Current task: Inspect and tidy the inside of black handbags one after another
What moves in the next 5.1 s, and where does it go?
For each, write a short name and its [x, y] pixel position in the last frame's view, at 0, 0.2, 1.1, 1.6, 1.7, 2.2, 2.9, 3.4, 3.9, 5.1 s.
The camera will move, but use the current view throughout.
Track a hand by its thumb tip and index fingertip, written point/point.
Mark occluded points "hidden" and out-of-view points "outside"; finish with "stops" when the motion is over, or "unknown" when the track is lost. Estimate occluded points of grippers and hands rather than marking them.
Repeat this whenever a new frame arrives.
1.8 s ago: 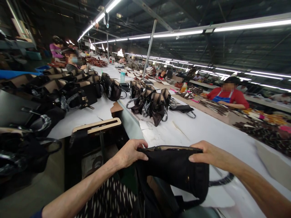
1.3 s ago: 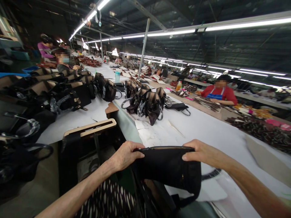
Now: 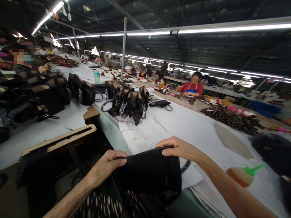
black handbag with plastic-wrapped handles: [148, 176] [148, 176] [148, 181] [148, 184] [148, 184] [149, 188] [148, 185] [148, 183] [147, 179] [133, 175]
left hand: [128, 162]/[133, 163] [130, 163]/[134, 164] [130, 171]/[136, 174] [131, 171]/[137, 172] [131, 172]/[137, 173] [130, 172]/[136, 173] [125, 161]/[126, 164] [126, 158]/[126, 166] [127, 146]/[129, 147] [105, 162]/[112, 159]
right hand: [164, 154]/[158, 153] [165, 153]/[161, 155] [160, 156]/[154, 153] [156, 152]/[161, 158] [154, 153]/[158, 159] [138, 166]/[150, 172] [136, 156]/[145, 165] [133, 154]/[136, 158] [144, 139]/[145, 145] [139, 153]/[139, 156]

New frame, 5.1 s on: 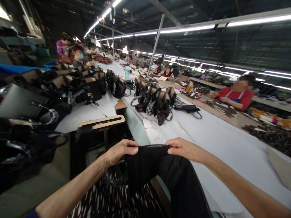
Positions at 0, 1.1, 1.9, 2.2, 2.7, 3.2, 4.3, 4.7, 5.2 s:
black handbag with plastic-wrapped handles: [161, 173] [153, 188] [154, 190] [154, 191] [155, 195] [154, 192] [152, 190] [150, 196] [150, 196]
left hand: [138, 151]/[142, 150] [134, 166]/[137, 162] [133, 169]/[144, 166] [134, 168]/[145, 167] [146, 164]/[149, 167] [146, 164]/[148, 171] [144, 165]/[147, 170] [144, 167]/[146, 171] [126, 161]/[128, 171]
right hand: [168, 154]/[167, 156] [162, 163]/[169, 167] [160, 166]/[167, 169] [162, 167]/[168, 171] [162, 168]/[168, 172] [163, 167]/[165, 170] [155, 162]/[163, 165] [148, 167]/[157, 169] [151, 168]/[159, 164]

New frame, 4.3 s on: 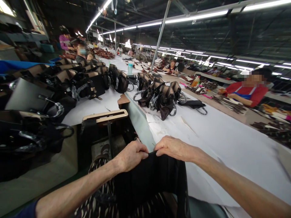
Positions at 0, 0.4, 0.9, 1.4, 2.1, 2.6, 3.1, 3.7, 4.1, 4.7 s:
black handbag with plastic-wrapped handles: [154, 180] [152, 186] [152, 186] [152, 187] [150, 191] [149, 192] [148, 186] [150, 190] [149, 181] [147, 181]
left hand: [146, 157]/[149, 162] [146, 159]/[148, 163] [129, 152]/[131, 163] [134, 165]/[134, 167] [134, 161]/[136, 166] [130, 168]/[133, 168] [127, 166]/[127, 169] [136, 161]/[128, 171] [129, 157]/[119, 167] [138, 159]/[136, 161]
right hand: [157, 155]/[165, 158] [150, 159]/[159, 161] [152, 160]/[161, 157] [153, 161]/[162, 159] [139, 162]/[148, 164] [139, 162]/[148, 164] [152, 160]/[159, 160] [156, 161]/[165, 160] [167, 162]/[170, 162] [158, 157]/[166, 158]

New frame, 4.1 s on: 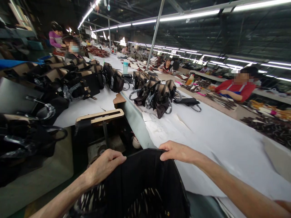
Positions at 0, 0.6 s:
left hand: [126, 157]/[116, 168] [134, 158]/[133, 161]
right hand: [164, 159]/[166, 159] [154, 155]/[162, 156]

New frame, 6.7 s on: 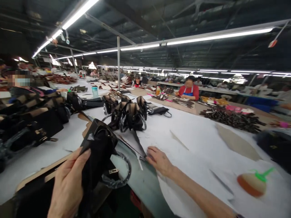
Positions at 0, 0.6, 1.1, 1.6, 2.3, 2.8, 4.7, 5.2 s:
black handbag with plastic-wrapped handles: [98, 157] [97, 165] [95, 173] [94, 191] outside outside [120, 217] outside
white paper sheet: [180, 160] [182, 161] [173, 155] stops
right hand: [149, 159]/[147, 154] [161, 171]/[158, 166] [167, 175]/[166, 162] [130, 167]/[136, 169] [128, 191]/[130, 199] outside unknown

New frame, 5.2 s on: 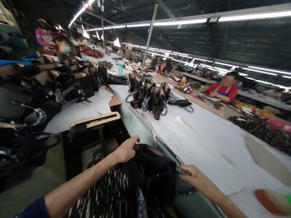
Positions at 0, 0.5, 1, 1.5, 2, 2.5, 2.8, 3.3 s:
black handbag with plastic-wrapped handles: [154, 176] [167, 182] [170, 183] stops
left hand: [133, 153]/[140, 145] [141, 152]/[149, 142] [142, 158]/[152, 158] [143, 160]/[154, 149] [150, 164]/[152, 165] [149, 166]/[153, 159] [157, 159]/[154, 163] [157, 170]/[155, 173]
right hand: [181, 175]/[181, 180] [194, 168]/[196, 174] [200, 175]/[193, 174] [191, 180]/[188, 175] [187, 174]/[190, 181] [188, 178]/[187, 179] [188, 178]/[182, 168] [186, 177]/[182, 172]

